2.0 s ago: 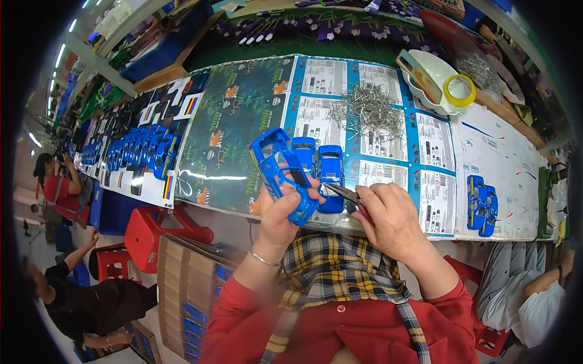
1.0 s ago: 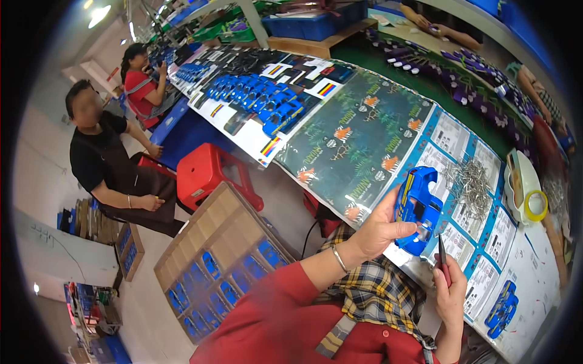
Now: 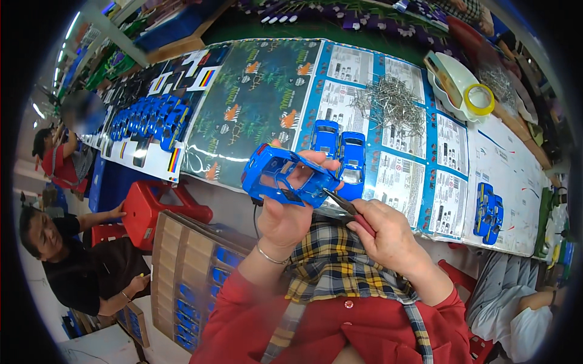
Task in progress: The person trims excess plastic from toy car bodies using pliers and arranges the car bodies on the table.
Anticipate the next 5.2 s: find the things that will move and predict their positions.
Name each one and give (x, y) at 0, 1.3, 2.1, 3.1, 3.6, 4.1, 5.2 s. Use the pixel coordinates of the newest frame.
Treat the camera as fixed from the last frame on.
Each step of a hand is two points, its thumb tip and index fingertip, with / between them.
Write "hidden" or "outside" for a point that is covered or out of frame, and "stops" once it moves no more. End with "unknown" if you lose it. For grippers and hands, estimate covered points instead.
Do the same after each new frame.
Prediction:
red-handled pliers: (350, 209) (331, 197) (344, 205) (345, 206) (343, 204) (342, 201) (335, 196)
blue toy car body: (290, 179) (267, 164) (290, 179) (278, 188) (279, 184) (280, 179) (293, 170)
left hand: (261, 203)/(277, 136) (293, 179)/(274, 138) (317, 195)/(292, 149) (315, 207)/(273, 151) (311, 198)/(276, 151) (311, 194)/(301, 162) (314, 197)/(309, 165)
right hand: (351, 226)/(354, 207) (346, 221)/(347, 209) (356, 223)/(359, 207) (358, 225)/(358, 203) (362, 222)/(359, 199) (366, 218)/(359, 193) (364, 211)/(358, 197)

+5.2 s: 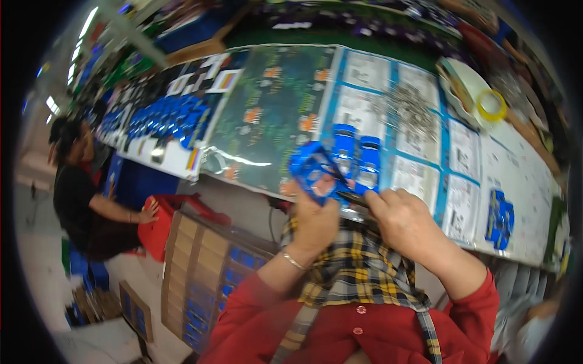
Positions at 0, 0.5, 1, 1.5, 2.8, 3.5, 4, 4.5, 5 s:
red-handled pliers: (357, 199) (374, 201) (362, 202) (374, 209) (355, 204) (353, 197) (354, 197) (355, 198) (389, 202)
blue toy car body: (318, 173) (339, 167) (313, 175) (302, 170) (315, 180) (316, 175) (321, 172) (327, 176) (310, 162)
left hand: (336, 200)/(333, 169) (347, 195)/(332, 157) (331, 200)/(329, 167) (324, 196)/(317, 162) (330, 202)/(323, 165) (332, 196)/(329, 163) (332, 197)/(331, 163) (332, 201)/(326, 162) (326, 184)/(306, 146)
right hand: (384, 215)/(379, 201) (385, 217)/(383, 197) (374, 223)/(378, 203) (381, 228)/(384, 204) (379, 223)/(379, 212) (378, 216)/(379, 204) (381, 213)/(383, 205) (382, 215)/(384, 206) (398, 221)/(399, 200)

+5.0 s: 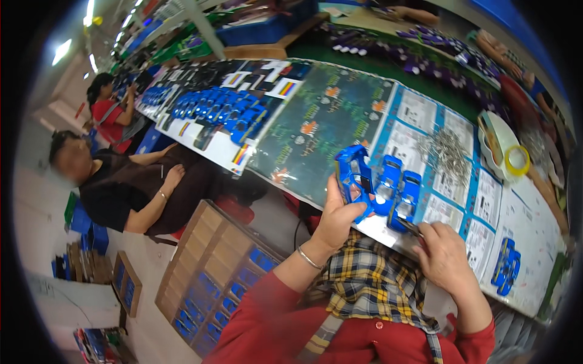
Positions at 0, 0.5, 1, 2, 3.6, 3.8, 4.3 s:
red-handled pliers: (414, 229) (441, 236) (441, 237) (447, 236) (463, 210) (451, 185) (444, 179)
blue toy car body: (355, 181) (276, 133) (258, 128) stops
blue toy car body: (387, 185) (387, 185) (387, 185) (381, 178) (365, 178) (359, 182) (359, 183)
left hand: (363, 204)/(349, 166) (284, 146)/(279, 127) (316, 166)/(314, 152) (383, 200)/(385, 173) (357, 177)/(362, 155) (339, 181)/(355, 168) (347, 194)/(365, 178)
right hand: (419, 247)/(424, 229) (436, 246)/(444, 227) (437, 245)/(445, 226) (445, 248)/(456, 233) (460, 222)/(466, 211) (462, 200)/(461, 190) (456, 191)/(454, 184)

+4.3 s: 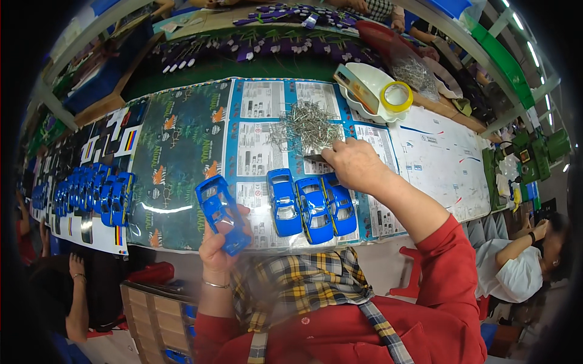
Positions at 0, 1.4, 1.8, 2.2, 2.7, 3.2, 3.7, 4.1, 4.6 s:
red-handled pliers: (318, 157) (318, 163) (313, 165) (329, 165) (347, 173) (307, 193) (307, 205) (287, 230) (278, 241)
blue toy car body: (223, 215) (253, 202) (267, 169) (302, 127) (311, 120) (243, 151) (245, 178) (226, 206) (224, 223)
left hand: (217, 233)/(231, 202) (258, 224)/(249, 176) (268, 184)/(265, 151) (314, 143)/(305, 132) (309, 142)/(293, 115) (235, 154)/(254, 134) (231, 185)/(254, 157) (214, 225)/(225, 182) (196, 248)/(219, 197)
right hand: (336, 164)/(332, 157) (325, 175)/(324, 167) (319, 176)/(319, 170) (335, 178)/(331, 176) (345, 184)/(341, 176) (312, 210)/(307, 208) (307, 224)/(307, 212) (295, 249)/(300, 236) (290, 257)/(293, 242)

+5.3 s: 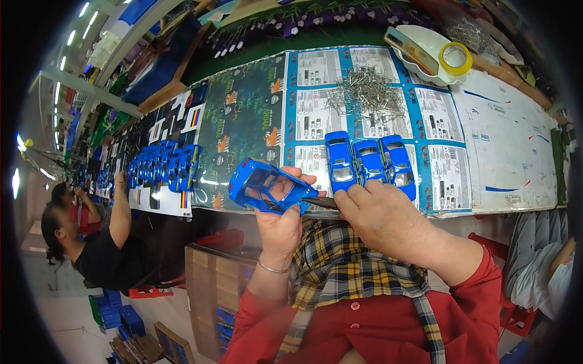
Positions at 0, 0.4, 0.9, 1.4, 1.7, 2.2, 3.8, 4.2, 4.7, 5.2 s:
red-handled pliers: (325, 202) (321, 201) (317, 192) (318, 193) (322, 197) (319, 195) (410, 132) (373, 133) (351, 132) (337, 159)
blue toy car body: (271, 188) (266, 190) (268, 183) (293, 179) (306, 180) (293, 180) (200, 170) stops
blue toy car body: (341, 164) (341, 164) (341, 164) (341, 164) (341, 164) (341, 164) (339, 160) (300, 155) (272, 153) (278, 163)
left hand: (301, 201)/(263, 158) (296, 198)/(259, 163) (295, 194)/(273, 166) (298, 198)/(277, 169) (309, 201)/(290, 166) (302, 204)/(282, 167) (349, 176)/(347, 147) (309, 175)/(304, 139) (274, 158)/(283, 134) (284, 166)/(293, 146)
right hand: (357, 215)/(351, 204) (353, 213)/(346, 200) (348, 202)/(346, 194) (350, 203)/(349, 194) (352, 205)/(353, 196) (353, 208)/(347, 200) (419, 146)/(417, 138) (398, 137)/(389, 128) (373, 132)/(372, 127) (356, 165)/(354, 155)

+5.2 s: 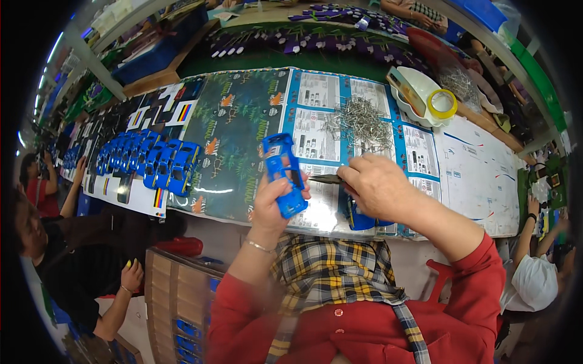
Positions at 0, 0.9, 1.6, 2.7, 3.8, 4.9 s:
red-handled pliers: (333, 179) (334, 210) (367, 207) (349, 220) (319, 233) (316, 230)
blue toy car body: (284, 175) (280, 209) (257, 201) (256, 183) (278, 219) (269, 218)
left hand: (283, 179)/(291, 160) (271, 227)/(283, 181) (282, 196)/(273, 160) (287, 218)/(294, 175) (291, 232)/(249, 189) (287, 226)/(254, 192)
right hand: (351, 187)/(349, 178) (340, 225)/(340, 217) (365, 219)/(359, 204) (353, 232)/(347, 215) (344, 246)/(338, 233) (345, 244)/(338, 229)

